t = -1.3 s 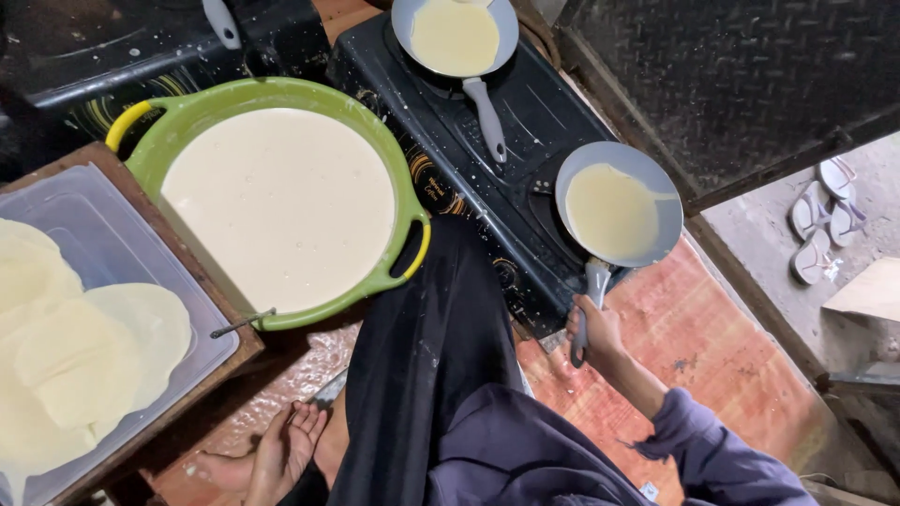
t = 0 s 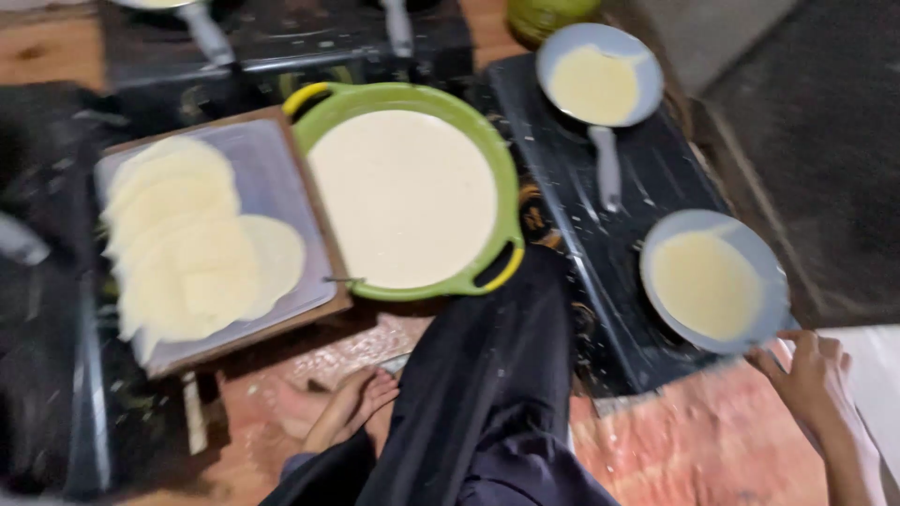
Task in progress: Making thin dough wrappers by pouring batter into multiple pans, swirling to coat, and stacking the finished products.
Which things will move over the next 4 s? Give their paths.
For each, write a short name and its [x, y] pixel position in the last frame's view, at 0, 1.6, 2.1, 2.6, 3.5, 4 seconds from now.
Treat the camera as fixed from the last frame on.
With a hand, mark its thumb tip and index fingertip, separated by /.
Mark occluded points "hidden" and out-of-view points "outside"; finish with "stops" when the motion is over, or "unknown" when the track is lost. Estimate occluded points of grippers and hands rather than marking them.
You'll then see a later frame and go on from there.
large grey frying pan with batter-flecked rim: hidden [17, 306] [200, 112] [115, 98] outside outside
thin round dough wrapper: hidden outside [166, 122] [107, 197] outside hidden
left hand: [371, 370]/[381, 374] [354, 382]/[385, 406] [373, 385]/[386, 397] [357, 389]/[370, 399] [286, 421]/[280, 425] [290, 418]/[287, 426]
right hand: [749, 356]/[779, 343] [125, 376]/[158, 392] [319, 269]/[335, 273] [241, 228]/[252, 220] outside outside

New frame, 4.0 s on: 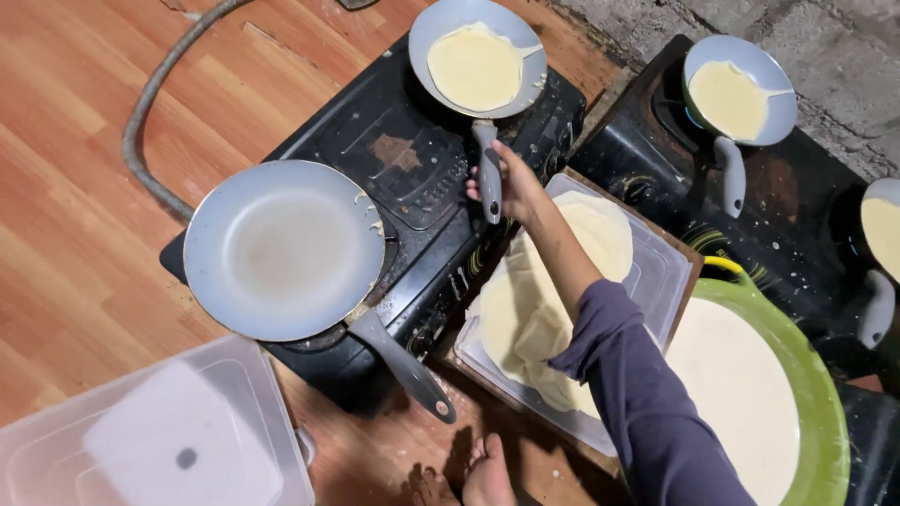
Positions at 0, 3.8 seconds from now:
grey frying pan with beige centre: [478, 56] [501, 81]
pale blue-grey frying pan: [740, 90] [800, 225]
thin round dough wrapper: [730, 98] [708, 211]
left hand: [464, 470]/[456, 472] [495, 460]/[496, 458]
right hand: [494, 150]/[485, 167] [823, 378]/[808, 377]

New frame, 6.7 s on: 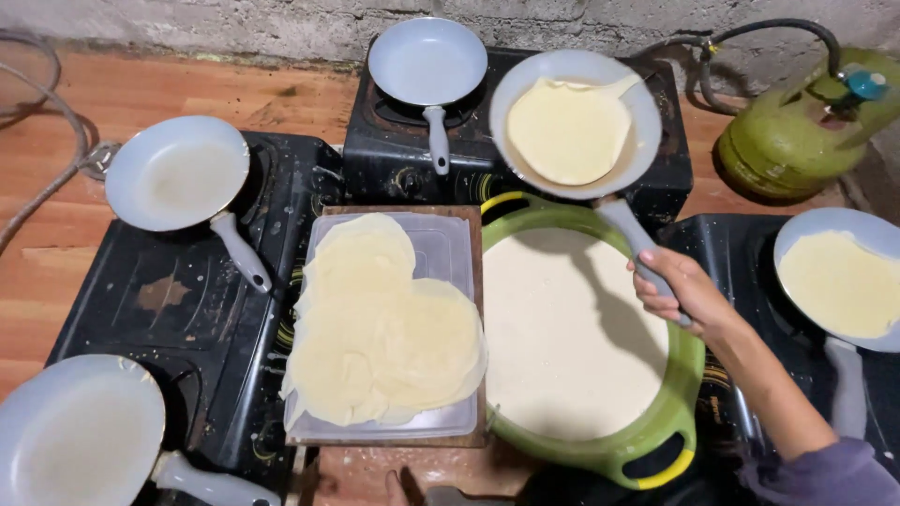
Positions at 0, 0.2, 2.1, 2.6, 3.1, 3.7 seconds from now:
grey frying pan with brown scorched centre: [575, 124] [508, 202] [633, 82] [613, 83] stops
pale blue-grey frying pan: [841, 278] [841, 278] [841, 278] [841, 278] [848, 287] [476, 306]
thin round dough wrapper: [568, 131] [500, 212] hidden hidden hidden hidden
thin round dough wrapper: [840, 282] [840, 282] [840, 282] [840, 282] [830, 289] [473, 310]
right hand: [646, 250]/[638, 266] [626, 328]/[615, 344] [632, 152]/[624, 170] [808, 366]/[825, 383] [832, 394]/[812, 405] [610, 446]/[598, 460]

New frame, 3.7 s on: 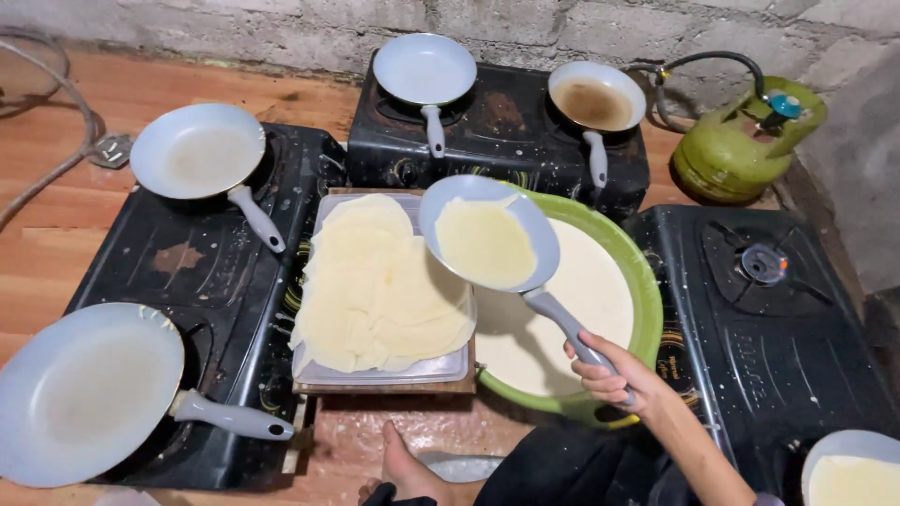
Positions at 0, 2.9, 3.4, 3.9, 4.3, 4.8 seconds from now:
large grey frying pan: [855, 471] [868, 464] [639, 220] [452, 176] [403, 217] [454, 74]
pale blue-grey frying pan: [489, 233] [758, 226] stops
thin round dough wrapper: [854, 482] [843, 466] [627, 231] [461, 186] [416, 263] [427, 263]
right hand: [594, 327]/[585, 341] outside [704, 372]/[695, 384] [497, 276]/[502, 291] [491, 271]/[496, 261] [496, 205]/[496, 199]

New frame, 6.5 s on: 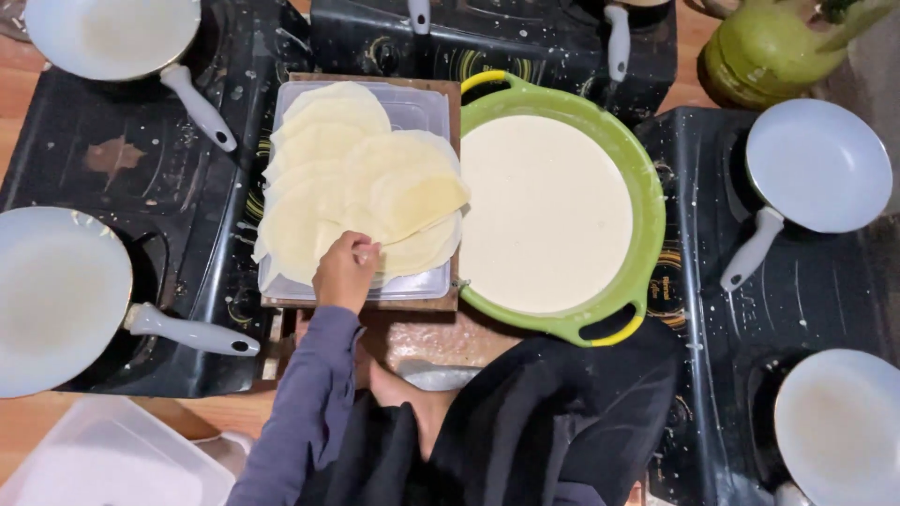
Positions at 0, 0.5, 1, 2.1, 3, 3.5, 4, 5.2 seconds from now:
large grey frying pan with batter-flecked rim: [51, 301] [51, 301] [51, 301] [51, 301] [51, 301] [66, 297] [225, 115] [524, 205]
long metal ladle: [461, 285] [461, 285] [461, 285] [461, 285] [545, 323] [607, 288] [622, 294] [655, 279]
thin round dough wrapper: [419, 201] [419, 201] [413, 219] [420, 204] [426, 210] stops
left hand: [376, 249]/[367, 249] [376, 230]/[375, 230] [371, 222]/[369, 220] [327, 236]/[293, 209] [186, 325]/[225, 311] [197, 309]/[207, 320] [364, 298]/[362, 299] [507, 335]/[501, 333]

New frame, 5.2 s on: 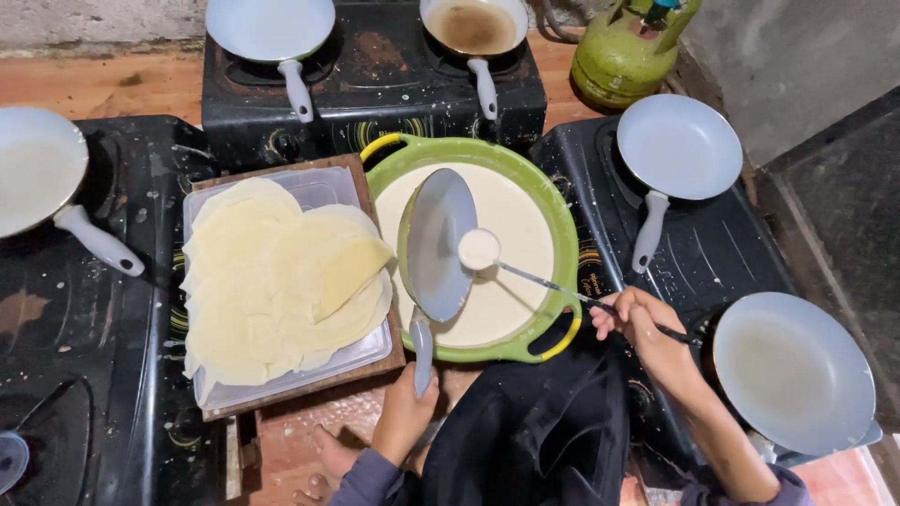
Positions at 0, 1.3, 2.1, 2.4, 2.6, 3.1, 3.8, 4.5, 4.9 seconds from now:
large grey frying pan with batter-flecked rim: [439, 245] [407, 213] [395, 224] [408, 246] [417, 252] [422, 224] outside outside outside
long metal ladle: [551, 287] [471, 286] [509, 304] [538, 276] [546, 260] [557, 266] [518, 268] [514, 260] [473, 277]
left hand: [434, 381]/[430, 380] [439, 399]/[433, 399] [410, 383]/[409, 385] [410, 387]/[405, 390] [408, 391]/[407, 390] [434, 411]/[422, 412] [138, 464]/[144, 457] outside outside
right hand: [628, 308]/[621, 321] [598, 413]/[561, 396] [597, 424]/[586, 407] [606, 416]/[617, 407] [615, 409]/[627, 403] [665, 417]/[652, 438] [622, 350]/[613, 342] [590, 281]/[569, 300] [557, 322]/[555, 323]

